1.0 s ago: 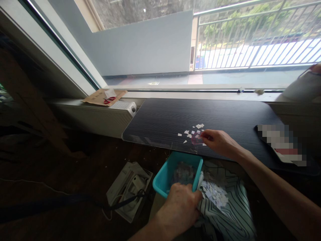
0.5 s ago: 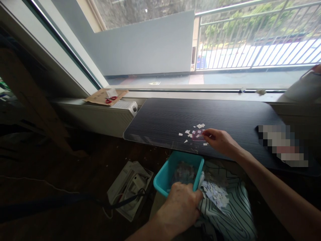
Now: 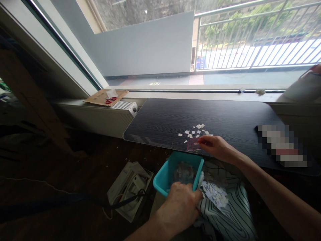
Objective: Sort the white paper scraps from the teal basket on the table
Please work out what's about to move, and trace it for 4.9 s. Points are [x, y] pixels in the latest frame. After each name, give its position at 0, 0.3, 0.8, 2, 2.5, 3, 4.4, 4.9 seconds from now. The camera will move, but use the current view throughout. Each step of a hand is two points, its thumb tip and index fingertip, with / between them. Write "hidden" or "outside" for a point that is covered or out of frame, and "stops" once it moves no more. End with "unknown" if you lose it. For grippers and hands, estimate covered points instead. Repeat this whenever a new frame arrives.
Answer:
teal plastic basket: [179, 174] [179, 174] [174, 174] [171, 175] [172, 175] [171, 175] [174, 177] [174, 173]
basket lined with striped cloth: [225, 200] [225, 200] [218, 197] [213, 195] [214, 195] [214, 195] [219, 201] [218, 194]
pink transparent protractor: [193, 144] [192, 149] [196, 133] [202, 127] [220, 128] [211, 121] [219, 136] [213, 138]
left hand: [196, 207]/[196, 202] [197, 207]/[196, 202] [189, 207]/[192, 204] [185, 208]/[189, 203] [186, 208]/[191, 203] [184, 209]/[191, 204] [188, 212]/[193, 209] [189, 205]/[194, 201]
right hand: [201, 143]/[198, 143] [199, 149]/[197, 149] [202, 132]/[200, 133] [207, 126]/[206, 127] [225, 128]/[224, 130] [214, 121]/[212, 122] [227, 137]/[225, 138] [220, 141]/[217, 140]

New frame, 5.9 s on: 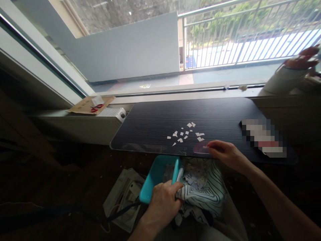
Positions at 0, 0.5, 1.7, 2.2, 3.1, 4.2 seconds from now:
pink transparent protractor: [203, 148] [210, 141] [212, 151] [209, 137] [207, 150] [207, 147]
right hand: [209, 151]/[207, 150] [216, 143]/[214, 141] [217, 150]/[217, 150] [214, 138]/[214, 137] [213, 151]/[212, 150] [214, 149]/[212, 148]

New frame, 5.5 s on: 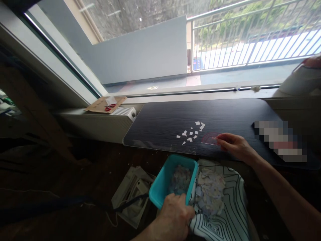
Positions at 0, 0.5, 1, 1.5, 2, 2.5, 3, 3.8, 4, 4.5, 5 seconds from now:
teal plastic basket: [175, 180] [172, 176] [173, 176] [175, 175] [176, 174] [175, 175] [160, 175] [157, 174] stops
basket lined with striped cloth: [219, 197] [215, 192] [216, 192] [216, 192] [219, 191] [218, 189] [199, 185] [196, 184] stops
pink transparent protractor: [210, 139] [198, 136] [194, 137] [189, 139] [196, 141] [193, 143] [191, 145] [193, 150] [193, 138] [191, 131] [189, 133]
left hand: [188, 224]/[187, 223] [189, 214]/[187, 214] [193, 210]/[190, 211] [191, 210]/[190, 209] [195, 209]/[192, 207] [195, 210]/[192, 208] [176, 203]/[176, 204] [172, 202]/[173, 203] stops
right hand: [216, 141]/[215, 140] [203, 138]/[202, 138] [199, 139]/[198, 138] [194, 140]/[193, 139] [200, 144]/[199, 143] [198, 145]/[198, 144] [197, 147]/[196, 146] [198, 151]/[198, 152] [199, 140]/[198, 139] [197, 132]/[196, 131] [195, 134]/[194, 134]

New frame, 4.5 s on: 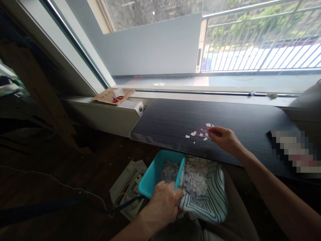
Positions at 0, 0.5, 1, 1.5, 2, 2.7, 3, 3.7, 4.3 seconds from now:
teal plastic basket: [162, 173] [162, 172] [163, 172] [162, 172] [165, 173] [170, 173] [170, 174] [171, 173] [173, 173]
basket lined with striped cloth: [203, 189] [203, 189] [204, 187] [202, 187] [205, 189] [211, 194] [211, 194] [214, 194] [216, 195]
pink transparent protractor: [202, 132] [200, 134] [204, 143] [209, 140] [223, 133] [231, 138] [233, 139] [214, 131] [235, 139]
left hand: [175, 204]/[178, 204] [175, 203]/[178, 204] [175, 200]/[178, 202] [173, 201]/[177, 201] [174, 202]/[179, 203] [178, 204]/[184, 204] [179, 205]/[185, 206] [181, 206]/[186, 206] [184, 207]/[189, 206]
right hand: [208, 133]/[207, 133] [207, 135]/[205, 136] [211, 146]/[209, 146] [216, 142]/[213, 142] [228, 134]/[227, 135] [236, 138]/[236, 140] [239, 141]/[238, 143] [220, 133]/[217, 133] [240, 143]/[238, 141]

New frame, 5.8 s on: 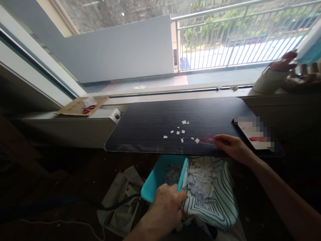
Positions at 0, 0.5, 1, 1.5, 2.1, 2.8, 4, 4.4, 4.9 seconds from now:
teal plastic basket: [165, 177] [161, 177] [158, 177] [159, 176] [161, 177] [162, 176] [158, 178] stops
basket lined with striped cloth: [209, 189] [203, 187] [201, 186] [199, 186] [202, 188] [205, 187] [199, 186] stops
pink transparent protractor: [208, 139] [194, 118] [178, 126] [175, 135] [189, 136] [205, 151] [197, 150] [200, 155] [197, 147]
white paper scraps: [181, 133] [183, 131] [180, 140] [178, 143] [182, 145] [182, 144] [182, 146] [181, 145] [184, 148]
left hand: [180, 206]/[182, 207] [175, 209]/[177, 207] [173, 206]/[175, 204] [175, 208]/[174, 206] [177, 209]/[176, 206] [178, 207]/[179, 204] [174, 204]/[174, 203] [172, 203]/[173, 202] [173, 206]/[174, 205]
right hand: [214, 142]/[212, 140] [192, 119]/[190, 119] [184, 127]/[180, 128] [182, 135]/[178, 136] [197, 137]/[193, 137] [215, 152]/[210, 151] [205, 148]/[200, 148] [210, 156]/[205, 156] [205, 148]/[200, 147]

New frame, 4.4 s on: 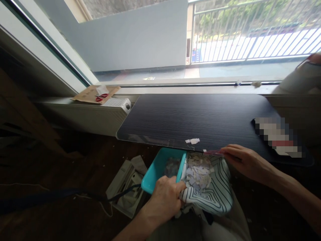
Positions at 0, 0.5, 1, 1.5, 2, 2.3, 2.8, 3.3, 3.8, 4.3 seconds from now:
teal plastic basket: [165, 170] [165, 171] [166, 171] [164, 170] [163, 170] [163, 171] [159, 171] stops
basket lined with striped cloth: [206, 182] [208, 184] [209, 184] [206, 182] [205, 183] [205, 183] [200, 181] stops
pink transparent protractor: [213, 153] [211, 145] [211, 150] [206, 143] [204, 143] [208, 148] [205, 145] [201, 146] [195, 137] [197, 149]
white paper scraps: [193, 141] [196, 144] [193, 143] [192, 142] [192, 143] [190, 141] [191, 144] [190, 145] [188, 142] [189, 150]
left hand: [180, 196]/[181, 196] [181, 199]/[182, 199] [182, 198]/[183, 199] [181, 197]/[182, 197] [180, 197]/[181, 197] [181, 198]/[180, 197] [176, 196]/[176, 197] stops
right hand: [225, 155]/[218, 154] [220, 146]/[214, 145] [223, 153]/[218, 151] [215, 147]/[210, 146] [216, 146]/[210, 144] [220, 150]/[213, 148] [216, 147]/[209, 145] [214, 147]/[207, 147] [206, 140]/[199, 139] [209, 150]/[202, 149]

